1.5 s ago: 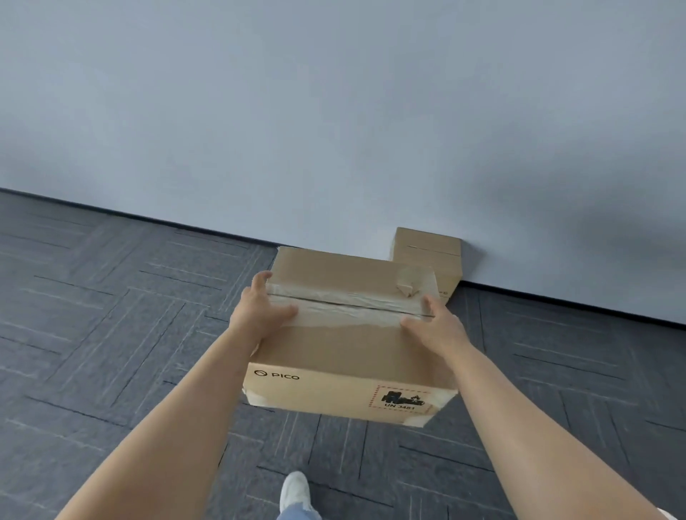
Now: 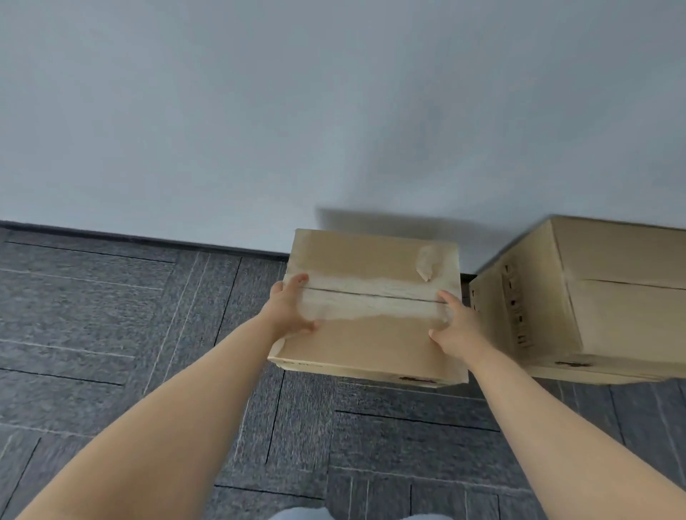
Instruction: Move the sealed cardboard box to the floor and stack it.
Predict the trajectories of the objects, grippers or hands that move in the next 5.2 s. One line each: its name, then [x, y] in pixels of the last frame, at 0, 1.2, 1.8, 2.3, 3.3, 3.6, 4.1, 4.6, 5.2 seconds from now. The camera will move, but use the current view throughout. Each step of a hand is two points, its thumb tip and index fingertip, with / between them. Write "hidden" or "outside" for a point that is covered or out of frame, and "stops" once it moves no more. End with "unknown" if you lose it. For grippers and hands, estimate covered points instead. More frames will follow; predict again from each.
left hand: [320, 329]/[308, 277] [344, 256]/[334, 227] unknown
right hand: [430, 331]/[437, 290] [459, 276]/[461, 257] unknown

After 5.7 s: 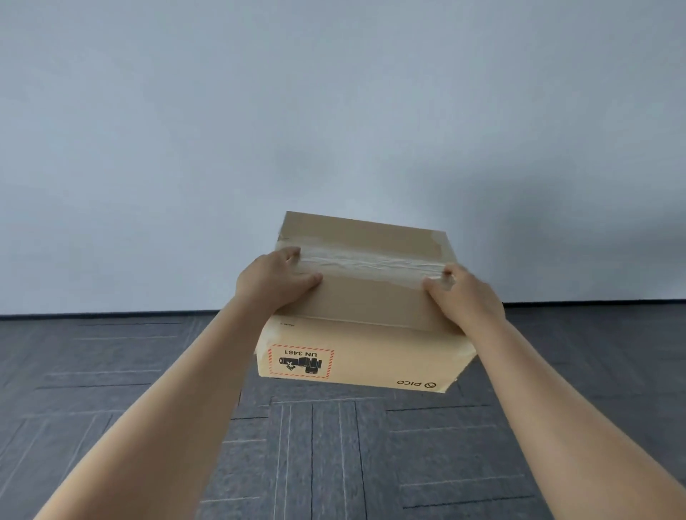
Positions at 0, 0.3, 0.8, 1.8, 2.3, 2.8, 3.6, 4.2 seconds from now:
sealed PICO cardboard box: [362, 300] [297, 272] [275, 240] [280, 297] [279, 296] [290, 302] stops
left hand: [318, 269]/[298, 244] [255, 251]/[238, 235] [246, 234]/[232, 224] [260, 297]/[253, 288] [259, 296]/[252, 285] [272, 243]/[270, 233] [367, 178]/[375, 170] outside
right hand: [427, 274]/[443, 267] [344, 246]/[358, 239] [310, 232]/[316, 223] [301, 299]/[308, 288] [298, 297]/[308, 283] [311, 241]/[317, 235] [402, 200]/[414, 195] outside

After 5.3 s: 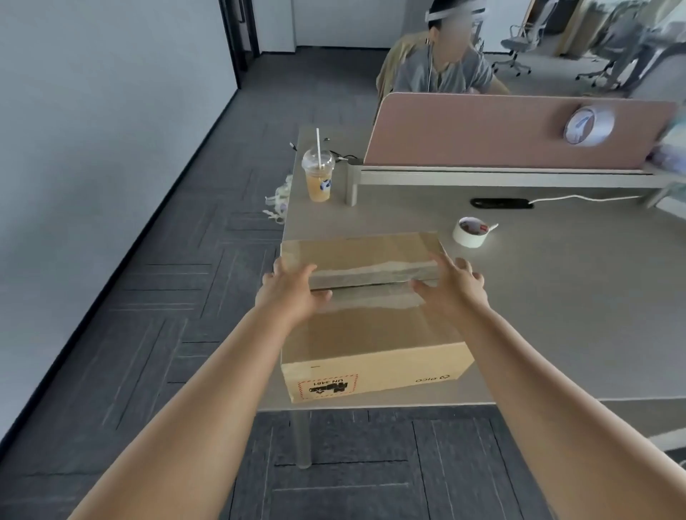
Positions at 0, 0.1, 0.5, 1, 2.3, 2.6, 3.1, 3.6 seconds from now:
sealed PICO cardboard box with dark seam: [371, 314] [374, 311] [372, 326] outside hidden hidden hidden hidden
left hand: [330, 289]/[314, 260] [332, 294]/[310, 265] [315, 322]/[282, 306] outside unknown
right hand: [412, 277]/[431, 252] [415, 282]/[438, 254] [403, 295]/[420, 265] [189, 446]/[208, 378] unknown

